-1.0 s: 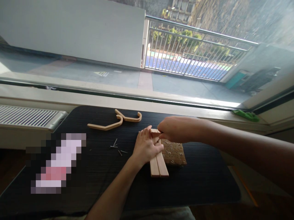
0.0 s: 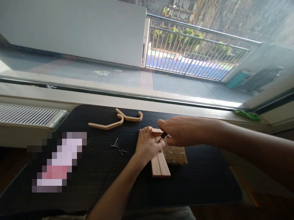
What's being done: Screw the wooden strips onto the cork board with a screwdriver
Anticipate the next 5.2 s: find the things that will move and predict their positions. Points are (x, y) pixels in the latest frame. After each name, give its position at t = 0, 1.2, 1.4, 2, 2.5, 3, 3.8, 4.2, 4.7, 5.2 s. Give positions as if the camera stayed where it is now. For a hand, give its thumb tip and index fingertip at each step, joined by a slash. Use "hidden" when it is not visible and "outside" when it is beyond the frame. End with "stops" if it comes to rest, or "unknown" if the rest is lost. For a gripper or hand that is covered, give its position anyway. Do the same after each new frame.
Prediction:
left hand: (160, 141)/(156, 135) (160, 142)/(157, 135) (160, 142)/(158, 135) (160, 142)/(157, 134) (154, 137)/(157, 132) (153, 135)/(154, 136) (158, 145)/(157, 134) (159, 146)/(156, 134) (156, 143)/(156, 135) (150, 137)/(154, 138)
right hand: (167, 138)/(164, 135) (166, 136)/(167, 136) (165, 136)/(167, 136) (165, 135)/(167, 137) (171, 135)/(165, 135) (173, 134)/(172, 134) (169, 135)/(170, 136) (172, 132)/(172, 137) (171, 134)/(172, 139) (170, 134)/(170, 139)

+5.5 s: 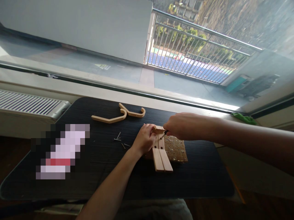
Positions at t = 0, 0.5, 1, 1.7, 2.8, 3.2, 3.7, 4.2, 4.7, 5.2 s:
left hand: (153, 132)/(156, 134) (153, 132)/(156, 133) (153, 133)/(156, 134) (154, 129)/(157, 130) (155, 129)/(157, 132) (155, 129)/(157, 131) (155, 129)/(157, 130) (155, 129)/(157, 130) (156, 135)/(153, 124) (168, 147)/(153, 126)
right hand: (174, 131)/(176, 136) (167, 133)/(173, 135) (166, 135)/(163, 127) (168, 136)/(162, 133) (164, 128)/(155, 123) (183, 135)/(177, 137) (181, 132)/(176, 138) (174, 131)/(174, 135) (169, 131)/(172, 135) (167, 130)/(171, 134)

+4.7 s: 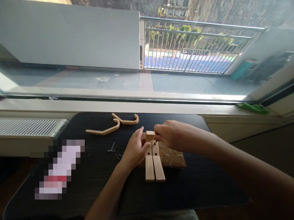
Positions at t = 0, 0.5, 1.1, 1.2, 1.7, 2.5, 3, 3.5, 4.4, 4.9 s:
left hand: (149, 141)/(146, 129) (162, 153)/(147, 132) (158, 150)/(144, 131) (158, 148)/(144, 130) (156, 144)/(149, 130) (155, 138)/(156, 135) (153, 137)/(154, 136) (153, 139)/(153, 134) (152, 139)/(152, 136) (153, 138)/(152, 137)
right hand: (157, 136)/(162, 140) (156, 135)/(161, 139) (157, 134)/(161, 137) (156, 134)/(161, 137) (157, 134)/(161, 138) (156, 132)/(160, 137) (156, 135)/(159, 136) (164, 137)/(160, 139) (163, 135)/(163, 140) (165, 138)/(167, 146)

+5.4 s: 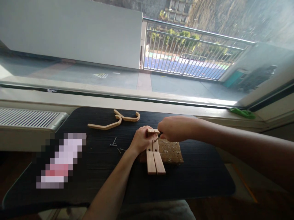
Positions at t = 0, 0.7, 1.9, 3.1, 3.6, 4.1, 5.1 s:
black-handled screwdriver: (160, 134) (159, 136) (172, 123) (169, 125) stops
small metal screw: (113, 145) (113, 145) (113, 145) (113, 145) (113, 145) (114, 144) (122, 144)
left hand: (155, 135)/(155, 134) (156, 135)/(154, 134) (155, 133)/(153, 132) (129, 121)/(132, 125) (105, 143)/(106, 140) (113, 145)/(112, 144) (120, 143)/(120, 142)
right hand: (166, 136)/(171, 142) (164, 138)/(168, 137) (172, 126)/(169, 124) (171, 128)/(167, 126) stops

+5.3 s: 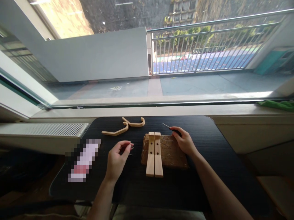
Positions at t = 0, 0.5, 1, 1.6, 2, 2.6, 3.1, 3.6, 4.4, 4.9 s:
black-handled screwdriver: (172, 128) (172, 129) (172, 129) (178, 130) (176, 142) (167, 144) (164, 146) (159, 147) stops
small metal screw: (132, 145) (157, 148) (159, 151) (158, 152) (159, 152) (158, 153) (156, 152) (152, 151) stops
left hand: (131, 145)/(131, 143) (156, 149)/(158, 149) (158, 152)/(161, 153) (159, 153)/(161, 155) (159, 154)/(161, 156) (158, 154)/(160, 155) (158, 154)/(159, 156) (148, 140)/(147, 140) (159, 146)/(155, 133) (160, 144)/(154, 133)
right hand: (173, 132)/(169, 130) (173, 132)/(169, 129) (173, 132)/(169, 129) (179, 130)/(180, 129) (180, 138)/(179, 139) (167, 141)/(167, 143) (163, 145)/(164, 148) (159, 148)/(159, 150) (159, 150)/(162, 152) (161, 149)/(161, 149)

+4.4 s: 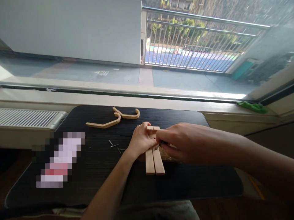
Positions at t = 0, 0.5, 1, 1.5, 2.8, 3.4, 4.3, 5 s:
left hand: (156, 140)/(152, 127) (156, 138)/(151, 126) (155, 134)/(151, 128) (151, 169)/(141, 148) (147, 133)/(149, 123) (153, 135)/(152, 131) (152, 135)/(150, 133) (152, 135)/(151, 134)
right hand: (164, 147)/(167, 149) (165, 146)/(165, 145) (175, 144)/(173, 145) (175, 143)/(171, 144) (167, 143)/(158, 141) (166, 140)/(159, 145) (166, 144)/(158, 148) (165, 144)/(156, 146)

